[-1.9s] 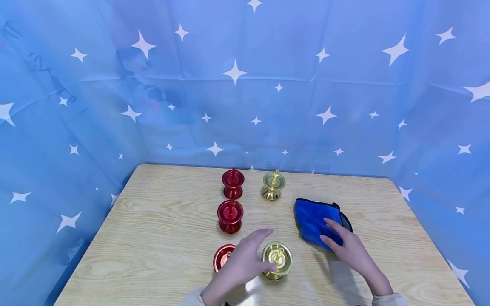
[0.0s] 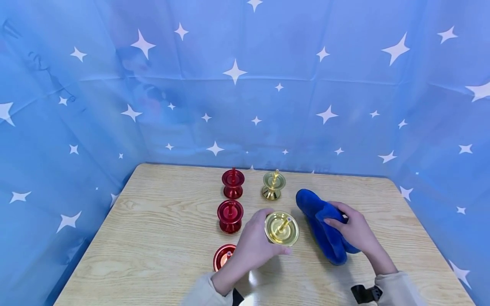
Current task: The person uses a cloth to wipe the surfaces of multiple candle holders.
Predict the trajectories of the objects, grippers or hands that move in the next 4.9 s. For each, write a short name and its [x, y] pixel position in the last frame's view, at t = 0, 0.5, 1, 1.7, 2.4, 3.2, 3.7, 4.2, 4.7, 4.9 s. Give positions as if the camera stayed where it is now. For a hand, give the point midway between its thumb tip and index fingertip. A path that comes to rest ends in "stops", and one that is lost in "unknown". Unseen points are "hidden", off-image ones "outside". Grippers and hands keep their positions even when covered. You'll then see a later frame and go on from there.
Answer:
gold candle holder: [280, 230] [275, 220] [270, 222] [270, 226] [271, 229] [272, 227] [272, 230] [272, 233] stops
blue cloth: [324, 228] [302, 217] [295, 226] [294, 237] [293, 238] [302, 235] [296, 238] [292, 238] [295, 238] [297, 237]
left hand: [289, 229] [284, 220] [282, 220] [283, 225] [285, 227] [283, 224] [283, 228] stops
right hand: [332, 211] [312, 206] [293, 218] [288, 226] [289, 229] [301, 218] [290, 229] [290, 233] [292, 234] [296, 232]

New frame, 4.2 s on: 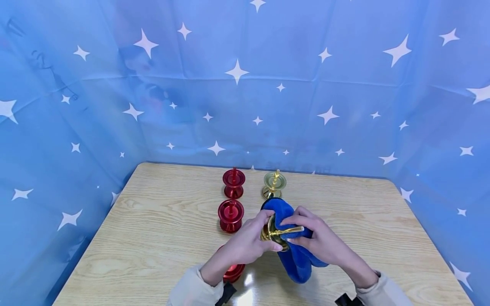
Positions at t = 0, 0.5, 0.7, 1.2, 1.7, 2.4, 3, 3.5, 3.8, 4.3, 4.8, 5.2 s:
gold candle holder: [273, 233] [273, 234] [274, 234] [268, 218] [267, 221] [267, 223] [271, 226] [271, 227] [276, 239] [278, 230] [275, 228] [276, 239]
blue cloth: [293, 238] [296, 237] [298, 236] [301, 229] [287, 242] [285, 245] [291, 246] [289, 248] [295, 243] [300, 244] [295, 246] [298, 249]
left hand: [285, 228] [285, 228] [285, 229] [276, 218] [278, 221] [278, 220] [280, 221] [283, 226] [287, 236] [283, 226] [284, 225] [286, 235]
right hand: [291, 233] [293, 234] [297, 232] [307, 215] [290, 228] [292, 225] [293, 220] [295, 225] [295, 223] [301, 216] [299, 220] [298, 225]

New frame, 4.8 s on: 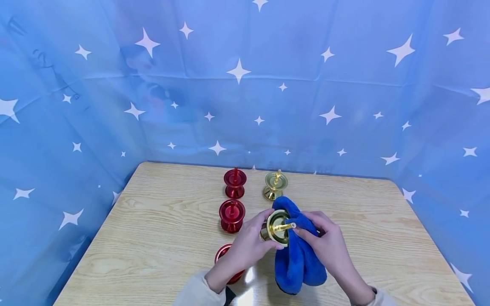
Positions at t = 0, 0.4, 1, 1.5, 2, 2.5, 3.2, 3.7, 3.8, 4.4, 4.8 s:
gold candle holder: [276, 229] [277, 240] [272, 228] [279, 237] [282, 237] [282, 231] [274, 218] stops
left hand: [285, 226] [288, 236] [279, 226] [285, 231] [295, 242] [288, 225] [273, 209] [285, 226] [286, 227] [278, 225] [281, 228]
right hand: [301, 220] [300, 226] [296, 227] [301, 222] [307, 218] [313, 214] [300, 226] [302, 221] [301, 222] [298, 222] [293, 226]

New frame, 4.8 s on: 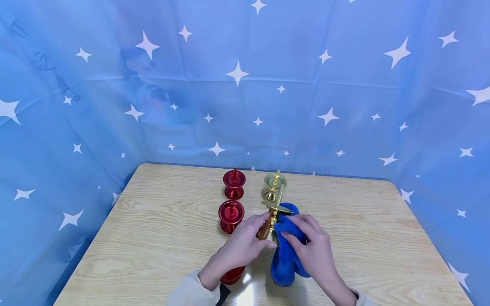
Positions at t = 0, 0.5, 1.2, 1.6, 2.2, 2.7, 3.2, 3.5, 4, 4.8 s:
gold candle holder: [273, 219] [274, 221] [277, 221] [273, 221] [277, 222] [278, 230] [281, 242] [281, 245] [280, 265] [280, 268]
blue cloth: [287, 247] [289, 247] [291, 247] [287, 249] [292, 246] [296, 245] [301, 255] [312, 251] [326, 240] [324, 240]
left hand: [280, 227] [279, 230] [279, 228] [283, 230] [281, 227] [275, 222] [278, 236] [278, 243] [277, 262] [272, 253]
right hand: [292, 226] [295, 226] [298, 224] [294, 228] [299, 226] [301, 234] [305, 248] [320, 240] [338, 227] [334, 227]

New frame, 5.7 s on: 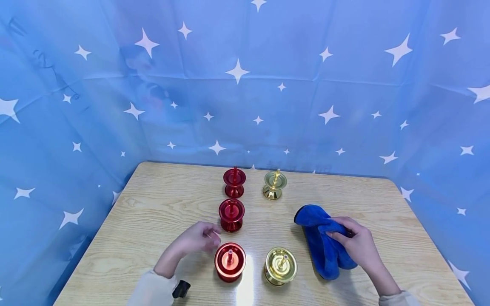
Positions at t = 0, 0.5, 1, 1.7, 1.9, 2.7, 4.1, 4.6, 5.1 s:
blue cloth: [323, 240] [323, 240] [323, 236] [300, 224] [293, 220] [288, 224] [293, 223] [302, 223] [293, 223]
red candle holder: [230, 262] [230, 262] [239, 242] [271, 220] [271, 219] [270, 222] [274, 221] stops
left hand: [225, 239] [228, 251] [236, 236] [268, 215] [270, 214] [274, 216] [278, 214] [275, 214] [280, 213]
right hand: [334, 228] [334, 228] [334, 221] [309, 209] [300, 212] [286, 222] [292, 217] [303, 211] [293, 220]

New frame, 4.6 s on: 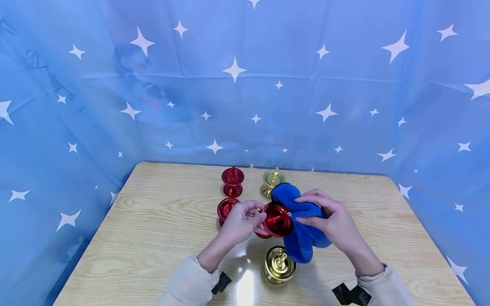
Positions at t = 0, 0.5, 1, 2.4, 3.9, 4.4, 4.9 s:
blue cloth: [301, 222] [291, 222] [288, 224] [288, 216] [293, 226] [294, 230] [286, 218]
red candle holder: [274, 220] [273, 221] [274, 223] [267, 211] [274, 226] [272, 214] [276, 233]
left hand: [273, 213] [278, 212] [279, 213] [270, 206] [277, 214] [274, 211] [280, 221]
right hand: [302, 209] [291, 218] [288, 223] [293, 213] [295, 215] [298, 215] [291, 215]

